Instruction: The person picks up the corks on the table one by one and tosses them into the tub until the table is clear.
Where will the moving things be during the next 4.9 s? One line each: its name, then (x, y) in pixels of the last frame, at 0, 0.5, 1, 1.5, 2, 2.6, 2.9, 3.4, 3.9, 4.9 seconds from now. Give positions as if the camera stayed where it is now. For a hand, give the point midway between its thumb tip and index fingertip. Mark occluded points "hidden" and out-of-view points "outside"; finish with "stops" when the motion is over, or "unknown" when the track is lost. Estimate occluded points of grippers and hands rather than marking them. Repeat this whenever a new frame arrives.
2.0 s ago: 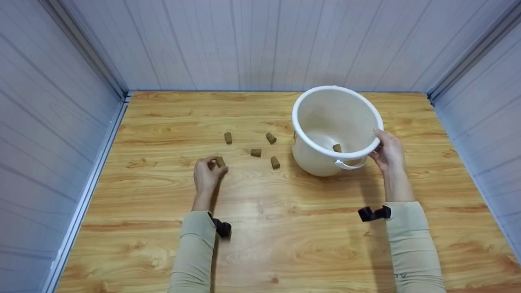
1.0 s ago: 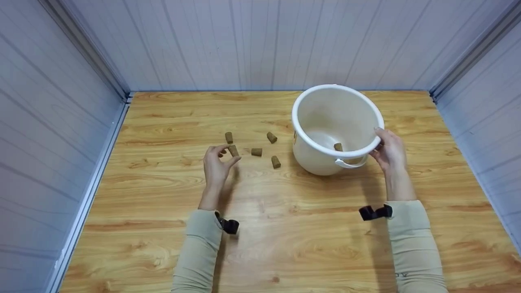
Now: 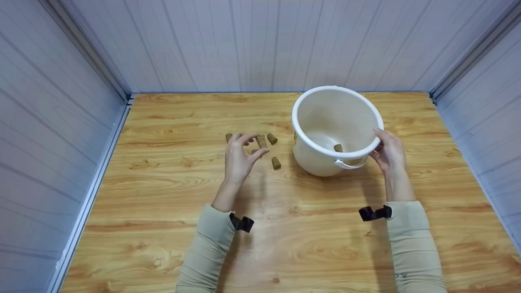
brown cork: (261, 142) (282, 137) (303, 133) (321, 130) (326, 128) hidden hidden hidden hidden hidden
left hand: (261, 140) (282, 136) (303, 133) (321, 130) (327, 128) (326, 125) (324, 124) (314, 121) (294, 123) (266, 141)

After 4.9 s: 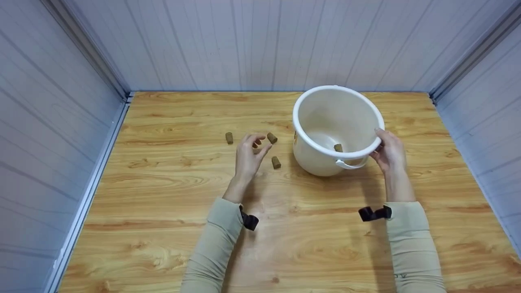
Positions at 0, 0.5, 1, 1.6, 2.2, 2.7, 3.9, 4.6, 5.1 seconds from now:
left hand: (266, 140) (261, 145) (256, 149) (253, 150) (253, 150) (254, 150) (255, 152) (255, 148) (255, 145)

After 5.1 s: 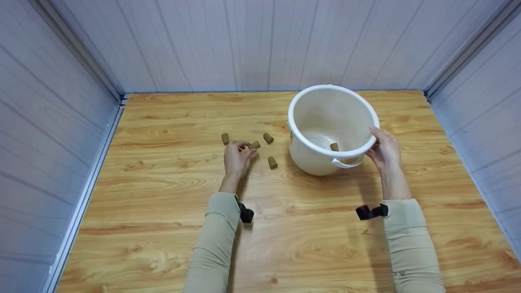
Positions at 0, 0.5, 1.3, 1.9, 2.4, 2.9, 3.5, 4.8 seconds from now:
brown cork: (255, 146) (257, 142) (271, 133) (289, 130) (307, 127) (318, 123) hidden hidden
left hand: (251, 145) (253, 141) (267, 134) (286, 130) (302, 127) (313, 123) (316, 120) (287, 123)

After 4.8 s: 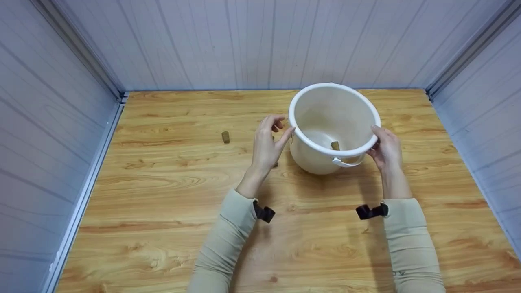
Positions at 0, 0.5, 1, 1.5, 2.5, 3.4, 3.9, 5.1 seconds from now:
left hand: (287, 122) (277, 131) (273, 144) (270, 153) (270, 158) (272, 159) (272, 159) (273, 153)

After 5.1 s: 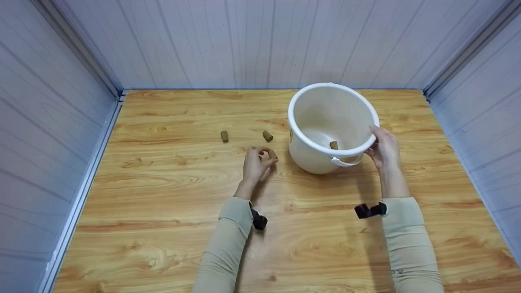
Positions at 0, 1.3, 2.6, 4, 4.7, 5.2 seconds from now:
brown cork: (273, 155) (288, 145) (319, 133) hidden hidden hidden
left hand: (271, 153) (288, 145) (319, 133) (327, 123) (319, 120) (295, 114)

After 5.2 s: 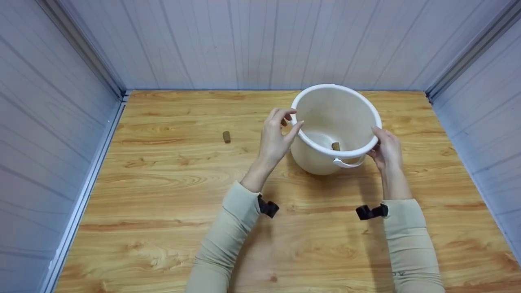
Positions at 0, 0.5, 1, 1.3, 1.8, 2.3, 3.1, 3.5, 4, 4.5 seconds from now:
left hand: (297, 115) (269, 117) (254, 126) (246, 130) (236, 134) (226, 135) stops

